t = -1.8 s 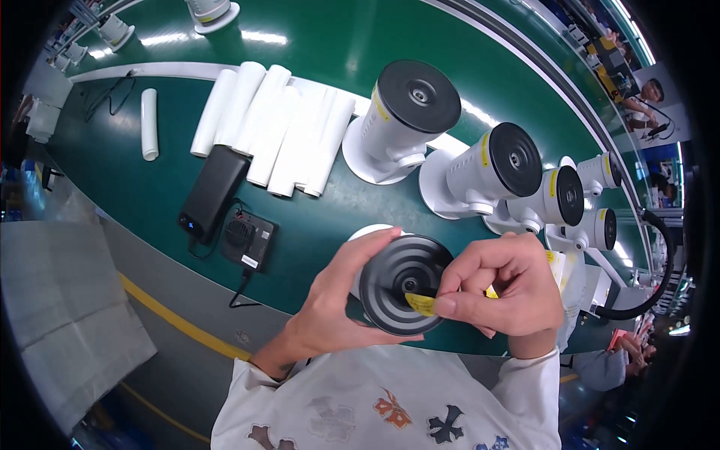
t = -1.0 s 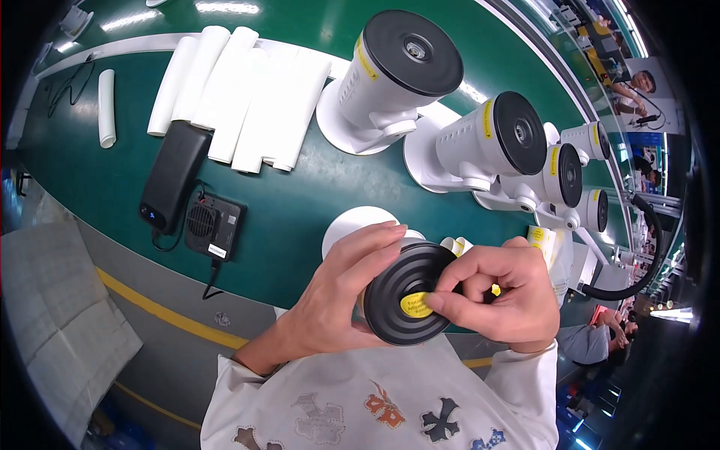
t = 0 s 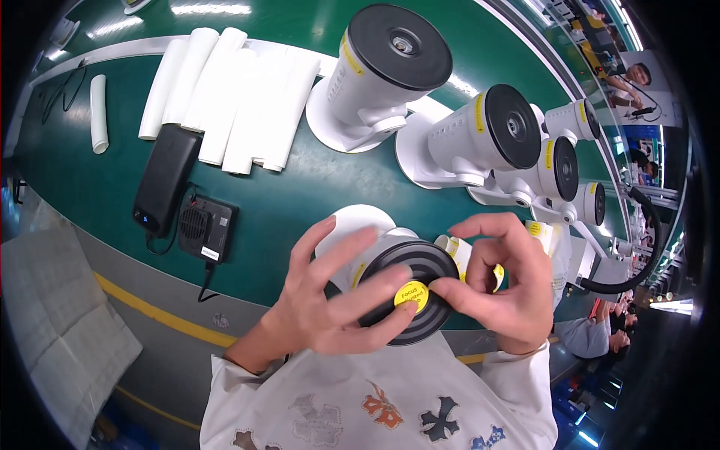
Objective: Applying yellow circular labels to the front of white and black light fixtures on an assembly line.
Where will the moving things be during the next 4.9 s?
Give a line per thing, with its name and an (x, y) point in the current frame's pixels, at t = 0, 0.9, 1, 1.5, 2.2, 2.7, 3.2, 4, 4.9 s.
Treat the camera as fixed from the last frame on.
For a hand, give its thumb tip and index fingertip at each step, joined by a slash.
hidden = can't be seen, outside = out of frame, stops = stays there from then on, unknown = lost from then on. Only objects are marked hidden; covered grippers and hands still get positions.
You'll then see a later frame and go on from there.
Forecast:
white and black light fixture: (394, 279) (384, 272) (386, 273) (433, 278) (432, 299) (404, 291) (211, 241) outside outside
white and black light fixture: (569, 121) (569, 121) (569, 121) (569, 121) (569, 121) (569, 121) (569, 121) (643, 219) (385, 297)
round yellow label: (412, 297) (419, 281) (415, 286) (527, 289) (501, 303) hidden hidden hidden hidden
left hand: (393, 300)/(410, 309) (385, 293)/(408, 294) (388, 293)/(411, 294) (325, 326)/(293, 194) (308, 297)/(382, 232) (384, 292)/(367, 224) (139, 214)/(156, 186) outside (170, 99)/(186, 92)
right hand: (442, 277)/(455, 241) (431, 272)/(425, 220) (437, 286)/(435, 212) (461, 340)/(486, 230) (472, 282)/(431, 249) (411, 341)/(436, 284) (582, 71)/(611, 45) unknown

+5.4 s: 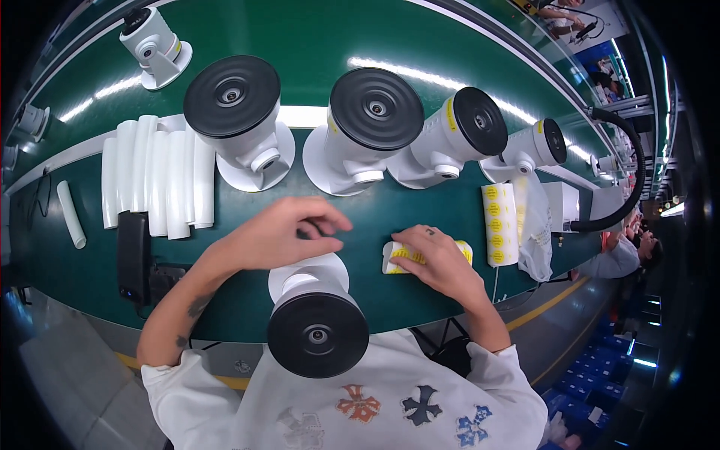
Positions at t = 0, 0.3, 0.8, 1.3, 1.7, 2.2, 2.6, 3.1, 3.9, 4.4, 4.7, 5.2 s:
white and black light fixture: (315, 315) (315, 315) (315, 315) (315, 315) (315, 315) (315, 317) (315, 318) (315, 315) (316, 312) (356, 320) (379, 303) (358, 307)
rolled sheet of yellow labels: (425, 258) (391, 253) (386, 257) (396, 242) (356, 247) stops
round yellow label: hidden hidden (372, 236) (422, 248) (322, 352) (337, 332) (336, 331) (335, 330) (348, 318) (424, 316) (423, 292) (361, 284)
left hand: (335, 252)/(348, 226) (372, 260)/(392, 222) (368, 244)/(376, 221) (368, 247)/(356, 220) (281, 242)/(290, 221) (299, 347)/(305, 345) (301, 346)/(313, 343) (328, 372)/(327, 343) (343, 359)/(343, 336) (285, 357)/(227, 262) (265, 296)/(332, 254) (301, 266)/(342, 252)
right hand: (397, 266)/(396, 242) (381, 251)/(390, 231) (386, 242)/(388, 228) (434, 255)/(441, 251) (344, 354)/(353, 344) (351, 324)/(358, 316) unknown

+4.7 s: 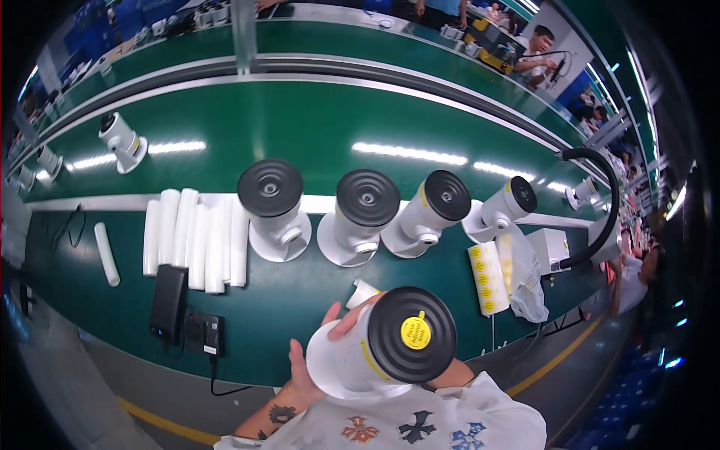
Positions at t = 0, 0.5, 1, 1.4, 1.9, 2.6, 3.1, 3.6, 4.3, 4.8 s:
white and black light fixture: (380, 343) (362, 344) (375, 333) (541, 168) (428, 147) (387, 143) stops
white and black light fixture: (428, 211) (428, 211) (428, 211) (428, 211) (428, 211) (437, 218) (402, 342) (407, 333) stops
rolled sheet of yellow labels: (362, 295) (362, 295) (362, 295) (362, 295) (392, 321) (350, 351) (333, 297) (392, 270) (414, 275) (383, 289)
round yellow label: (415, 332) (365, 328) hidden hidden hidden hidden hidden hidden hidden hidden
round yellow label: hidden hidden hidden hidden hidden hidden hidden hidden (407, 272) (448, 316)
left hand: (287, 338)/(342, 312) (318, 316)/(351, 310) (334, 309)/(343, 288) (351, 300)/(340, 274) (373, 328)/(369, 295) (320, 362)/(313, 316) (307, 315)/(297, 281) (374, 295)/(380, 265) (400, 299)/(405, 273) (381, 301)/(368, 269)
right hand: (379, 337)/(351, 318) (394, 379)/(364, 305) (398, 352)/(390, 298) (580, 214)/(599, 146) (429, 138)/(444, 117) (439, 236)/(467, 184) (412, 371)/(421, 318) (470, 334)/(480, 280) (423, 294)/(423, 279) (460, 326)/(464, 317)

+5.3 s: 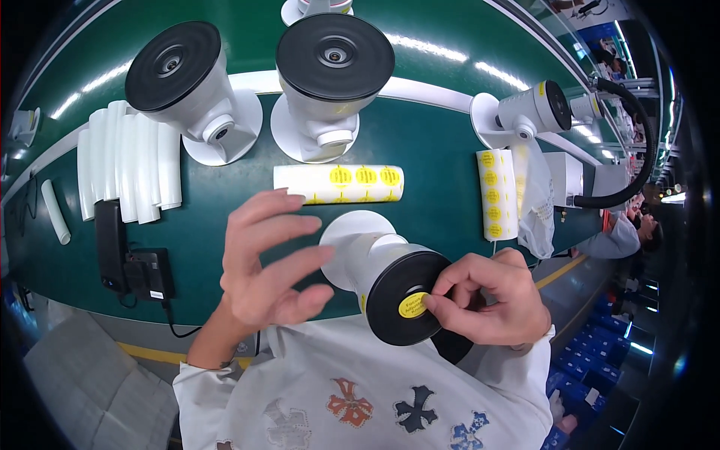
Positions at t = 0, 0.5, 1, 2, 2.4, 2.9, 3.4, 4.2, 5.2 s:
white and black light fixture: (388, 281) (397, 283) (402, 280) (399, 283) (422, 281) (430, 267) (428, 288) (451, 16) outside
white and black light fixture: (327, 85) (327, 85) (327, 85) (327, 85) (327, 85) (327, 85) (327, 85) (327, 85) (356, 286)
rolled sheet of yellow labels: (339, 183) (339, 183) (339, 183) (339, 183) (339, 183) (339, 183) (339, 183) (343, 191) (288, 177)
round yellow label: (414, 305) (416, 305) (417, 300) (415, 298) (497, 285) (506, 237) hidden hidden hidden
left hand: (342, 286)/(323, 245) (379, 333)/(385, 314) (386, 334)/(406, 313) (383, 344)/(395, 294) (308, 293)/(345, 246) (323, 296)/(329, 194) (380, 276)/(371, 212) (307, 218)/(291, 179) (264, 238)/(217, 193)
right hand: (434, 304)/(444, 298) (435, 304)/(447, 300) (439, 299)/(453, 288) (416, 312)/(401, 233) (462, 291)/(465, 235) (474, 319)/(445, 210) (404, 324)/(422, 287) (457, 2)/outside (396, 335)/(366, 245)

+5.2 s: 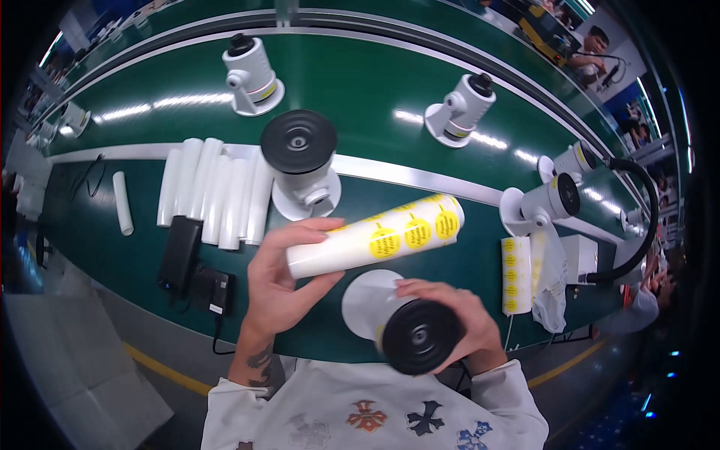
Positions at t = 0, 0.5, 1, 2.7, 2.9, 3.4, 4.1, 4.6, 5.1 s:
rolled sheet of yellow labels: (377, 237) (421, 241) (424, 239) (388, 215) stops
round yellow label: hidden hidden (419, 250) (412, 336) stops
left hand: (342, 278)/(323, 238) (408, 264)/(412, 222) (425, 264)/(420, 227) (382, 351)/(381, 311) (382, 354)/(383, 313) unknown
right hand: (421, 373)/(413, 294) (447, 302)/(465, 265) (431, 256)/(439, 243) (424, 329)/(436, 324) unknown

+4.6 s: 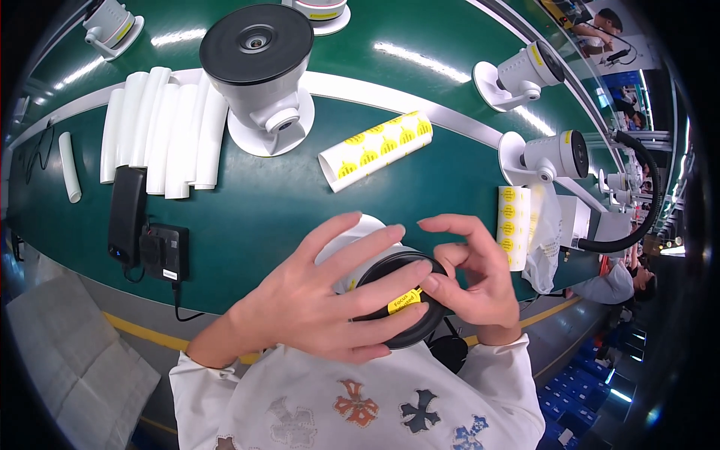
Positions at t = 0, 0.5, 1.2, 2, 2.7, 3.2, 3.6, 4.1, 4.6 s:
white and black light fixture: (385, 287) (381, 286) (388, 278) (396, 267) (465, 167) outside outside stops
white and black light fixture: (520, 75) (520, 75) (520, 75) (520, 75) (520, 75) (520, 75) (463, 2) (458, 286) (354, 288)
rolled sheet of yellow labels: (376, 150) (376, 150) (376, 150) (376, 150) (376, 150) (375, 147) (377, 149) (390, 166) (435, 185)
round yellow label: (405, 300) (409, 299) (402, 293) (392, 249) hidden hidden hidden hidden hidden
left hand: (391, 342)/(411, 313) (385, 353)/(396, 313) (367, 335)/(376, 290) (335, 229)/(367, 199) (316, 174)/(387, 174) (347, 195)/(340, 166) (343, 184)/(342, 155) (336, 204)/(311, 141) (385, 182)/(383, 147)
right hand: (420, 281)/(426, 225) (419, 280)/(419, 226) (386, 302)/(372, 225) (423, 322)/(406, 225) (500, 183)/(513, 108) outside (460, 26)/outside (476, 346)/(495, 246) (376, 353)/(387, 265)

